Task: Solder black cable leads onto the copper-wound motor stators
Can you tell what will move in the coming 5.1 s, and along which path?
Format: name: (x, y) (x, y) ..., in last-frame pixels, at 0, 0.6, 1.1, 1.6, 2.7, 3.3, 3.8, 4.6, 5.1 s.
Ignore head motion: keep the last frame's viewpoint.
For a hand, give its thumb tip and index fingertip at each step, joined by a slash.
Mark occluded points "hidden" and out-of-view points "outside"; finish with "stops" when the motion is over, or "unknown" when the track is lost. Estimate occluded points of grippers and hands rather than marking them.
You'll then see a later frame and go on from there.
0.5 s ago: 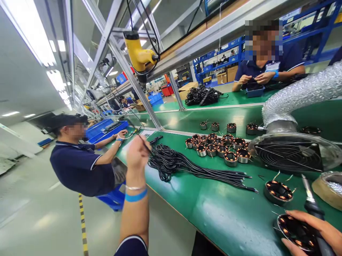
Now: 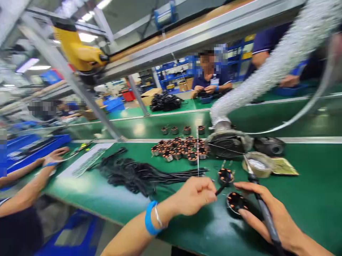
soldering iron: (263, 206) (244, 189) (243, 189) (241, 194) (238, 192) (239, 191) (269, 191) (274, 199) (266, 203)
copper-wound motor stator: (237, 204) (232, 194) (234, 197) (235, 200) (229, 199) (233, 199) (236, 199) stops
black cable: (152, 191) (158, 189) (162, 188) (160, 186) (158, 188) (158, 187) stops
thin solder wire: (198, 149) (198, 123) (188, 116) (190, 116) (186, 114) (187, 115) (189, 109) (189, 116) (189, 117)
left hand: (223, 192)/(209, 195) (222, 179)/(227, 196) (222, 187)/(220, 196) (219, 181)/(214, 189) (219, 193)/(217, 196) (223, 191)/(218, 196) (218, 185)/(217, 188) stops
right hand: (241, 205)/(240, 188) (230, 192)/(227, 185) (227, 188)/(227, 179) (229, 191)/(229, 186) (230, 191)/(222, 187) (228, 192)/(222, 189) (256, 186)/(249, 171) (260, 192)/(255, 190) (255, 197)/(248, 191)

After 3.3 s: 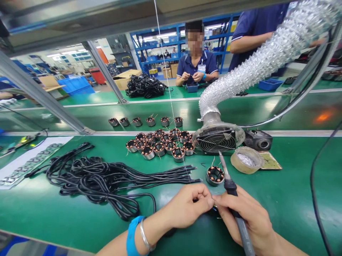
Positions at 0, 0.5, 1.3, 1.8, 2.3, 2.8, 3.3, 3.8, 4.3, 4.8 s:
soldering iron: (235, 203) (276, 207) (278, 214) (274, 223) (275, 231) (277, 226) (255, 210) (239, 209) (240, 208) (257, 213)
thin solder wire: (171, 103) (173, 95) (173, 105) (174, 106) (174, 106) (174, 105) (175, 103) (174, 102) (172, 100) (170, 97)
left hand: (215, 202)/(208, 207) (208, 192)/(207, 196) (209, 193)/(207, 197) (211, 192)/(208, 198) (212, 193)/(209, 198) (211, 193)/(209, 198) (216, 195)/(209, 202) (216, 195)/(209, 202) (215, 196)/(208, 201) (211, 197)/(208, 201)
right hand: (221, 202)/(215, 202) (257, 198)/(250, 179) (260, 203)/(255, 201) (256, 213)/(250, 208) (263, 222)/(253, 214) (263, 220)/(253, 204) (235, 197)/(228, 186) (225, 201)/(216, 195) (224, 202)/(222, 188) (240, 201)/(232, 189)

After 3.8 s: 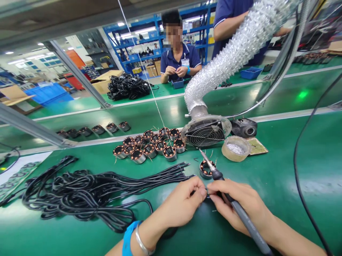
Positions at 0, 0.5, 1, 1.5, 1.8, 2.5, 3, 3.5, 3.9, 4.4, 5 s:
soldering iron: (231, 199) (233, 197) (248, 200) (274, 212) (272, 217) (275, 228) (257, 207) (240, 210) (244, 206) (242, 209) (296, 239)
thin solder wire: (155, 100) (153, 98) (149, 95) (152, 99) (153, 100) (153, 101) (151, 99) (146, 99) (152, 97) stops
left hand: (209, 189)/(204, 197) (208, 190)/(203, 196) (205, 192)/(203, 196) (206, 191)/(204, 196) (207, 191)/(205, 197) (208, 191)/(206, 198) (209, 190)/(206, 204) (209, 192)/(204, 203) (215, 193)/(204, 200) (213, 191)/(203, 202) (210, 196)/(203, 206)
right hand: (218, 194)/(208, 190) (218, 194)/(214, 182) (232, 191)/(222, 181) (259, 205)/(251, 201) (255, 210)/(247, 204) (263, 219)/(252, 212) (237, 196)/(231, 185) (225, 201)/(217, 200) (224, 201)/(221, 192) (227, 198)/(222, 191) (277, 230)/(263, 223)

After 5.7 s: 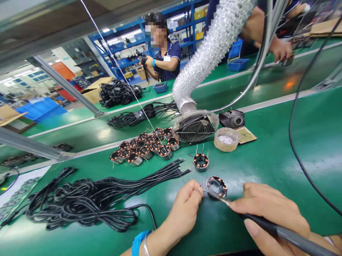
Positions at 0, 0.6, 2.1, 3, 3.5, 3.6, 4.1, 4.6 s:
soldering iron: (265, 224) (271, 225) (220, 191) (217, 183) (216, 185) (217, 186) (232, 179) (227, 182)
copper-wound motor stator: (216, 188) (216, 188) (216, 188) (210, 185) (211, 195) (213, 195) (226, 220) (226, 220)
copper-wound motor stator: (201, 162) (201, 162) (201, 162) (201, 162) (201, 162) (201, 162) (208, 169) (213, 182)
thin solder wire: (138, 101) (138, 100) (135, 96) (132, 92) (129, 110) (132, 99) (128, 89) (128, 89)
left hand: (202, 186)/(198, 198) (202, 187)/(198, 199) (208, 189)/(202, 192) (202, 186)/(204, 192) (212, 213)/(209, 198) (207, 221)/(208, 195) (194, 168)/(200, 173) (203, 178)/(193, 184)
right hand: (250, 219)/(235, 214) (260, 221)/(244, 213) (212, 186)/(203, 188) (209, 185)/(200, 178) (209, 182)/(202, 185) (210, 183)/(203, 183) (213, 183)/(214, 168) (216, 188)/(209, 176)

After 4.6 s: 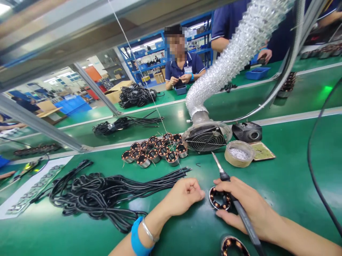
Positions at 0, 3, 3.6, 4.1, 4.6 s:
copper-wound motor stator: (220, 198) hidden hidden (220, 206) (221, 208)
black cable: hidden (115, 196) outside (92, 213) (87, 217)
thin solder wire: (152, 100) hidden hidden (165, 174) (165, 139)
left hand: (210, 193)/(199, 197) (157, 182)/(155, 183) unknown

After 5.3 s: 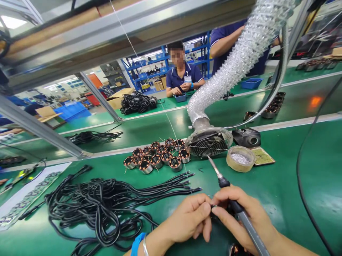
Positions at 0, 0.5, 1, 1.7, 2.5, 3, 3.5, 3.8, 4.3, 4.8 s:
soldering iron: (236, 206) (234, 204) (229, 201) (247, 202) (256, 204) (248, 215) (251, 221) (250, 219) (236, 207) (231, 212)
copper-wound motor stator: (226, 210) (222, 206) (219, 207) (218, 201) stops
black cable: (104, 217) (103, 220) (105, 219) (106, 217) (111, 214) stops
thin solder wire: (171, 128) (178, 141) (143, 135) (163, 124) (164, 125) (166, 125) (166, 125) (165, 125) stops
left hand: (212, 204)/(213, 215) (205, 195)/(201, 204) (205, 200)/(202, 208) (203, 197)/(200, 203) (204, 195)/(202, 201) (206, 195)/(203, 201) (206, 196)/(202, 202) (206, 195)/(203, 201) (207, 195)/(203, 204) (208, 195)/(203, 205)
right hand: (218, 205)/(216, 199) (213, 203)/(211, 198) (215, 195)/(209, 192) (232, 196)/(222, 180) (241, 198)/(235, 194) (238, 211)/(228, 204) (242, 217)/(229, 208) (240, 213)/(228, 203) (220, 197)/(210, 193) (216, 203)/(207, 199)

